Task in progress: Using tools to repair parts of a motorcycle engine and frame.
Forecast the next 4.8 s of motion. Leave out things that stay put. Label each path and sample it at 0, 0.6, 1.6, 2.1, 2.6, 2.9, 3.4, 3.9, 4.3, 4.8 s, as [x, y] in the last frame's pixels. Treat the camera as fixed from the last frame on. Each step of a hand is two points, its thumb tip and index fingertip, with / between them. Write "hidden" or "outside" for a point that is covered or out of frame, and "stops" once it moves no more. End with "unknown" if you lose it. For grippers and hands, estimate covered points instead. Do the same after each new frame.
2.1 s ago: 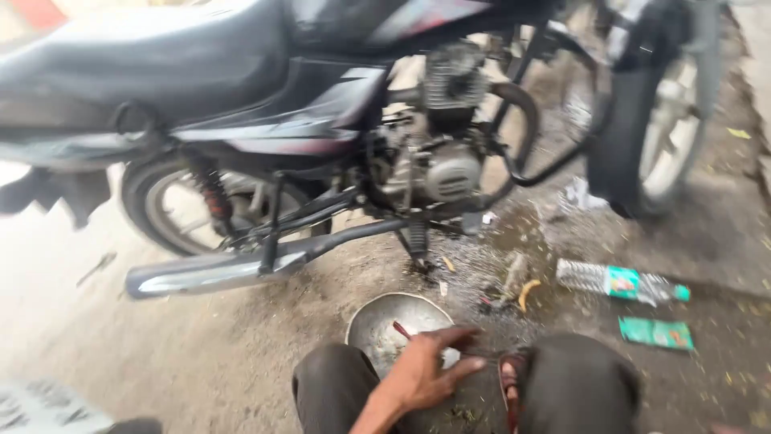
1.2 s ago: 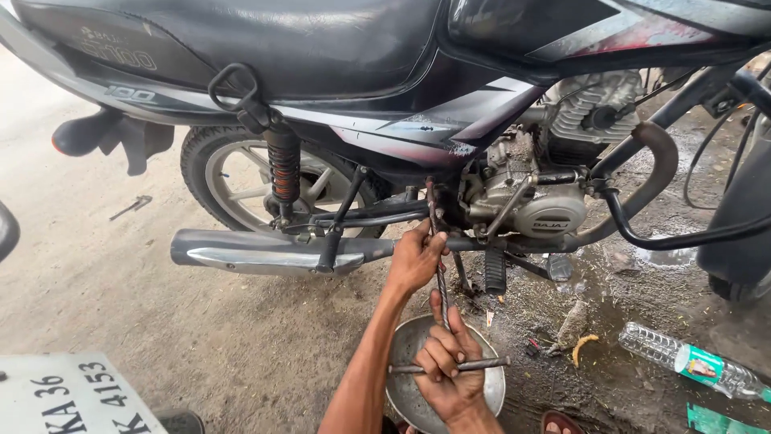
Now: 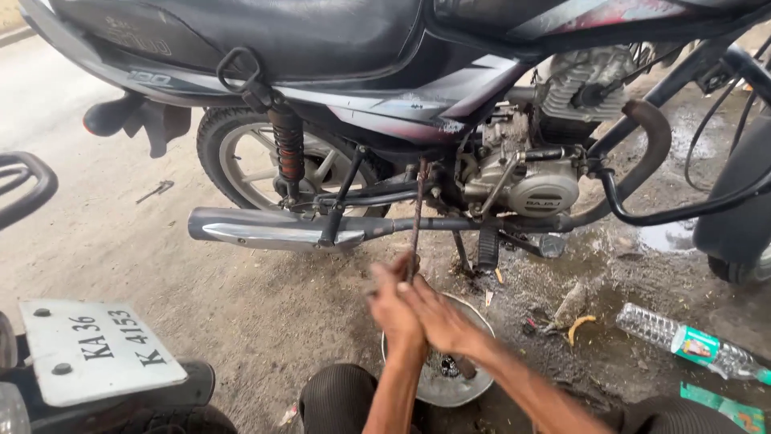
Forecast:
T-handle socket wrench: [416, 239] [416, 227] [416, 228] [458, 323] hidden hidden hidden hidden hidden hidden
black side panel with silver graphics: [404, 106] [404, 106] [404, 106] [404, 106] [404, 106] [441, 111] [442, 102] [443, 105] [444, 99] [450, 106]
left hand: [399, 267]/[416, 256] [427, 266]/[410, 241] [439, 262]/[414, 247] [414, 359]/[426, 339] [417, 224]/[403, 206] [340, 89]/[350, 110] [333, 70]/[342, 94] [331, 72]/[338, 95] [340, 79]/[334, 104] [349, 81]/[333, 106]
right hand: [407, 282]/[399, 274] [413, 243]/[406, 268] [413, 242]/[405, 261] [442, 340]/[444, 347] [500, 386]/[508, 397] [561, 119]/[553, 139] [582, 15]/[595, 50] [583, 14]/[562, 42] [560, 28]/[555, 52] [568, 33]/[569, 52]

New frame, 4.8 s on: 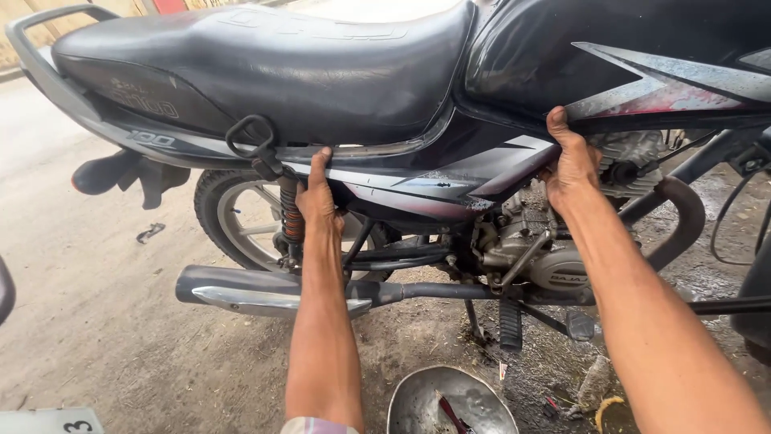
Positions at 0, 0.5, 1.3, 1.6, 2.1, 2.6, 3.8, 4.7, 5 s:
black side panel with silver graphics: [436, 178] [433, 173] [429, 185] [417, 185] [368, 186] [371, 189] [360, 209] [365, 210] [367, 214]
left hand: [328, 149]/[313, 166] [310, 140]/[293, 157] [292, 117]/[290, 150] [290, 138]/[281, 158] [238, 206]/[266, 215] [244, 213]/[266, 216] [261, 229]/[275, 232] [310, 237]/[308, 239] [313, 232]/[307, 228]
right hand: [558, 110]/[557, 121] [560, 101]/[558, 112] [556, 150]/[541, 160] [541, 146]/[529, 165] [451, 133]/[459, 129] [453, 139]/[462, 129] [443, 321]/[454, 287] [457, 316]/[460, 298] [489, 337]/[488, 313]

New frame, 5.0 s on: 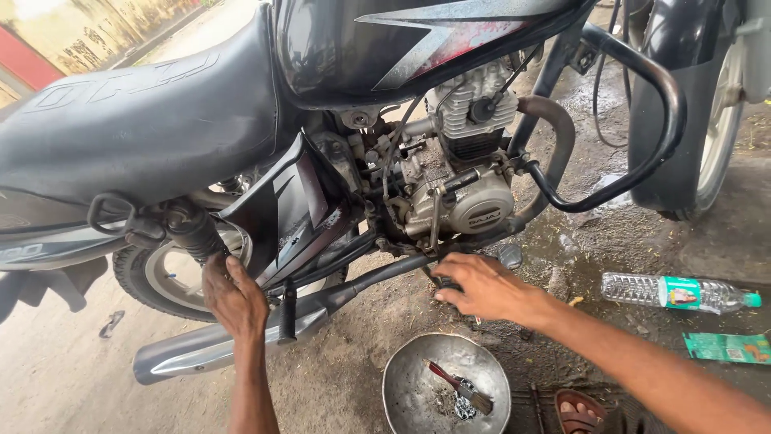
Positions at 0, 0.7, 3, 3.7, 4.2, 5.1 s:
black side panel with silver graphics: [293, 219] [272, 227] stops
small steel spanner: hidden hidden hidden [409, 148] [405, 148] [410, 164]
metal kick-start lever: [436, 217] [436, 217] [436, 217] [395, 269] [397, 262] [392, 258]
left hand: [235, 259]/[232, 256] [402, 340]/[393, 321] [423, 371]/[409, 348] [398, 309]/[406, 308] [400, 287]/[384, 304] [403, 273]/[378, 301]
right hand: [440, 297]/[434, 274] [464, 302]/[462, 282] outside/[756, 388] [421, 166]/[417, 148] [407, 152]/[405, 147] [408, 153]/[403, 150]

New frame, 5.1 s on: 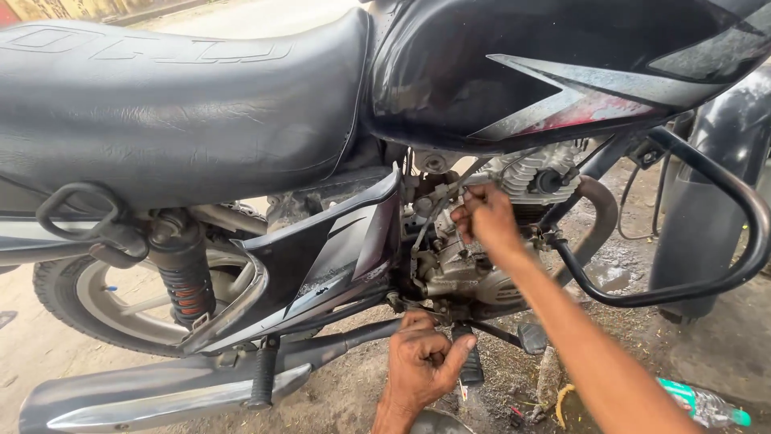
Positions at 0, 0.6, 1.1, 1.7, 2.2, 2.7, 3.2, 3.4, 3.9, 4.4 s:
small steel spanner: [463, 219] [470, 218] [463, 214] [460, 203] [461, 219] [457, 205] [453, 198] [458, 223] [472, 194] [452, 205]
left hand: [472, 339]/[437, 367] [466, 334]/[440, 366] [461, 330]/[438, 362] [461, 329]/[440, 360] stops
right hand: [463, 208]/[457, 204] [464, 202]/[461, 202] [467, 205]/[464, 193] [469, 202]/[467, 194] [459, 203]/[456, 196] [467, 205]/[466, 192] [454, 203]/[459, 191] [462, 203]/[463, 192] [469, 185]/[458, 189] [455, 206]/[454, 200]

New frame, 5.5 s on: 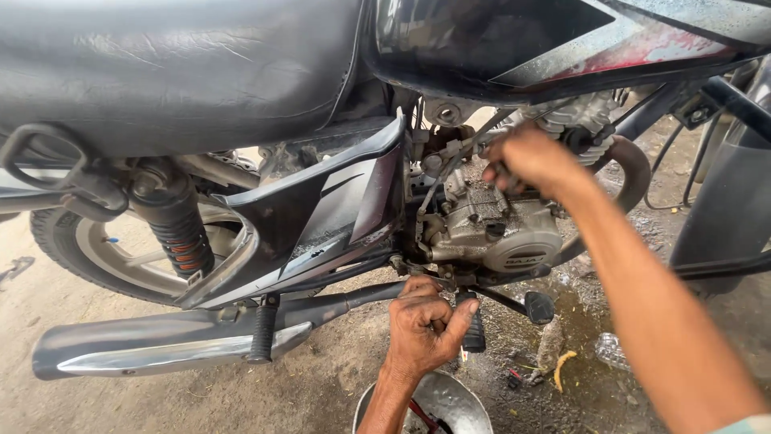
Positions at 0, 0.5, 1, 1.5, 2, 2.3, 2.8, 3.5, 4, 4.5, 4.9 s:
small steel spanner: [500, 172] [480, 168] [492, 160] [496, 164] [497, 164] [497, 157] [501, 157] [497, 151] [505, 175] [482, 170] [482, 158]
right hand: [492, 159]/[481, 168] [487, 165]/[486, 144] [490, 154]/[486, 158] [485, 163]/[485, 160] [499, 156]/[496, 160] [490, 155]/[489, 156] [490, 154]/[490, 161] [487, 154]/[482, 150] [489, 155]/[484, 149] [478, 166]/[475, 164] [489, 163]/[488, 154]

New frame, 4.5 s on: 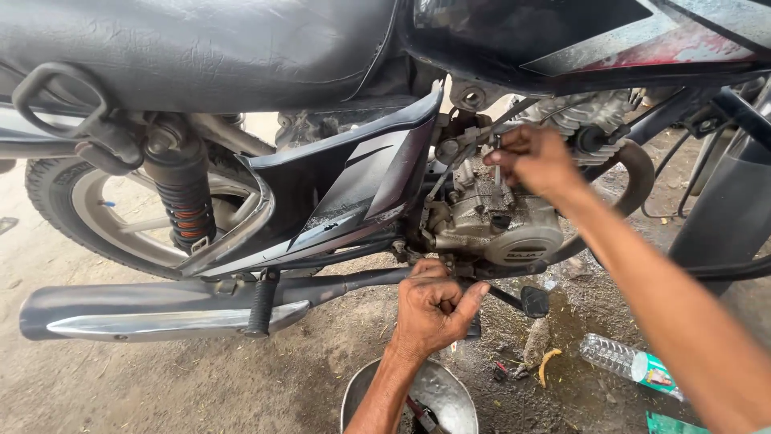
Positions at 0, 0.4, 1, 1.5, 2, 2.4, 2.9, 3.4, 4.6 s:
small steel spanner: [498, 162] [497, 149] [489, 147] [510, 155] [493, 144] [503, 161] [504, 166] [497, 169] [495, 169]
right hand: [494, 157]/[490, 155] [504, 155]/[504, 146] [492, 161]/[491, 151] [507, 134]/[498, 136] [497, 156]/[503, 141] [497, 148]/[508, 134] [495, 144]/[497, 147] [503, 150]/[506, 143] [495, 174]/[490, 170]

